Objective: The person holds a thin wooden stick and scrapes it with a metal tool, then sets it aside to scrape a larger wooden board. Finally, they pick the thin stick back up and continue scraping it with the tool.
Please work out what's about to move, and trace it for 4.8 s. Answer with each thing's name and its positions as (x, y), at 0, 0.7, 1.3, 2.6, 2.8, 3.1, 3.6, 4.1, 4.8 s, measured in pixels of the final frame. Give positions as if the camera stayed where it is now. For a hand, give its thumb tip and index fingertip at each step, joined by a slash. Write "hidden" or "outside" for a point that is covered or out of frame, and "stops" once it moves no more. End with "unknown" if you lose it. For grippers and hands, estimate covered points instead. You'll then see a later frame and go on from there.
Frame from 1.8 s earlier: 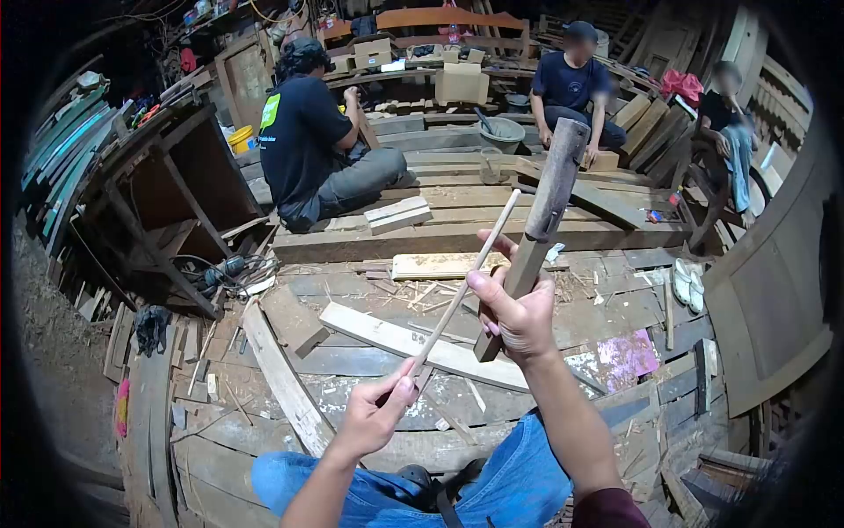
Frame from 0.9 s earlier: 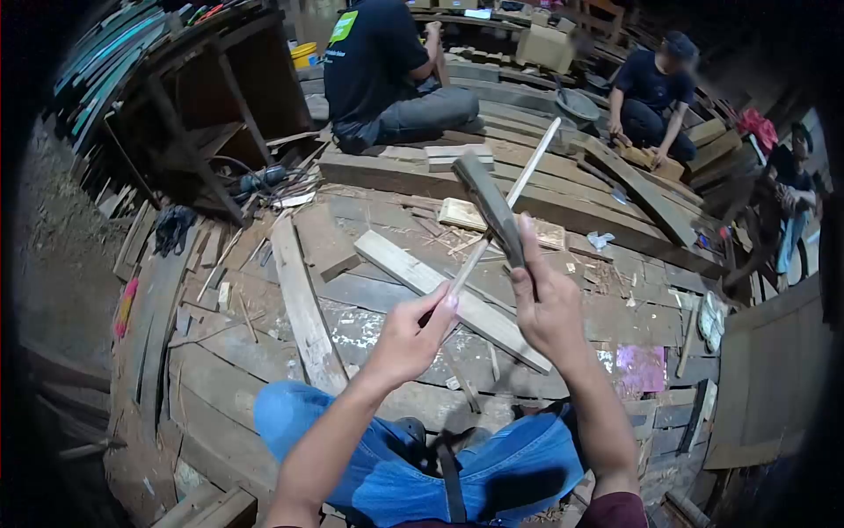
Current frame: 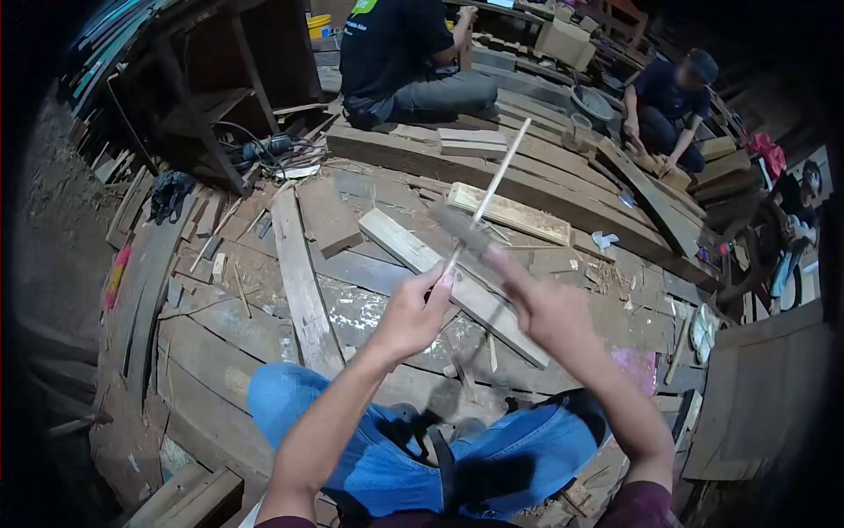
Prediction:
thin flat wooden stick: (480, 216) (492, 227) (498, 237) (539, 255) (538, 259) (525, 260) (391, 200) (386, 206) (357, 208)
sanding tool with gray wrapped end: (508, 273) (536, 241) (550, 236) (595, 237) (600, 233) (564, 277) (582, 238) (542, 249) (494, 268)
left hand: (452, 277)/(457, 270) (466, 288)/(462, 271) (470, 299)/(471, 283) (499, 323)/(497, 302) (497, 327)/(495, 304) (490, 316)/(486, 296) (403, 246)/(412, 246) (388, 246)/(403, 242) (365, 250)/(377, 244)
right hand: (510, 294)/(495, 251) (521, 278)/(510, 235) (534, 273)/(525, 229) (563, 280)/(558, 240) (589, 243)/(595, 202) (590, 242)/(587, 200) (595, 234)/(574, 209) (567, 256)/(526, 232) (534, 272)/(465, 352)

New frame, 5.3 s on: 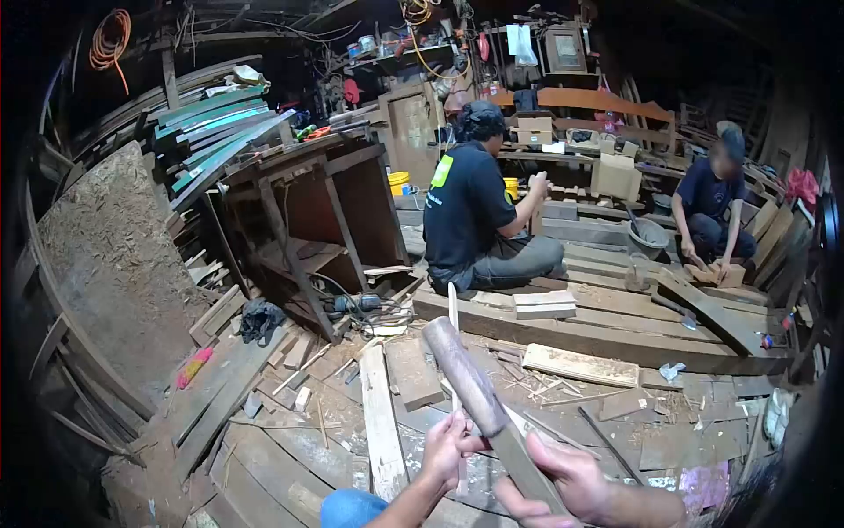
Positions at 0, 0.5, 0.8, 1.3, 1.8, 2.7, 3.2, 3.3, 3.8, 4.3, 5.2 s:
thin flat wooden stick: (455, 400) (449, 332) (456, 382) (491, 374) (564, 389) (532, 421) (541, 428) (542, 428) (579, 420) (548, 413) (565, 405)
sanding tool with gray wrapped end: (505, 436) (496, 444) (532, 380) (547, 372) (619, 337) (588, 356) (615, 350) (618, 350) (669, 343) (643, 358) (618, 365)
left hand: (458, 412)/(472, 410) (456, 417)/(467, 416) (456, 411)/(473, 410) (482, 417)/(496, 425) (522, 446)/(528, 461) (529, 443)/(527, 445) (517, 437)/(531, 453) (516, 434)/(533, 458) (530, 452)/(533, 478) (519, 445)/(533, 460) (534, 443)/(541, 457)
right hand: (534, 430)/(477, 454) (522, 441)/(472, 448) (536, 380)/(518, 381) (526, 398)/(535, 384) (583, 351)/(583, 346) (564, 378)/(568, 370) (586, 369)/(586, 372) (587, 370)/(586, 374) (644, 338)/(644, 343) (627, 357)/(624, 365) (603, 378)/(613, 375)

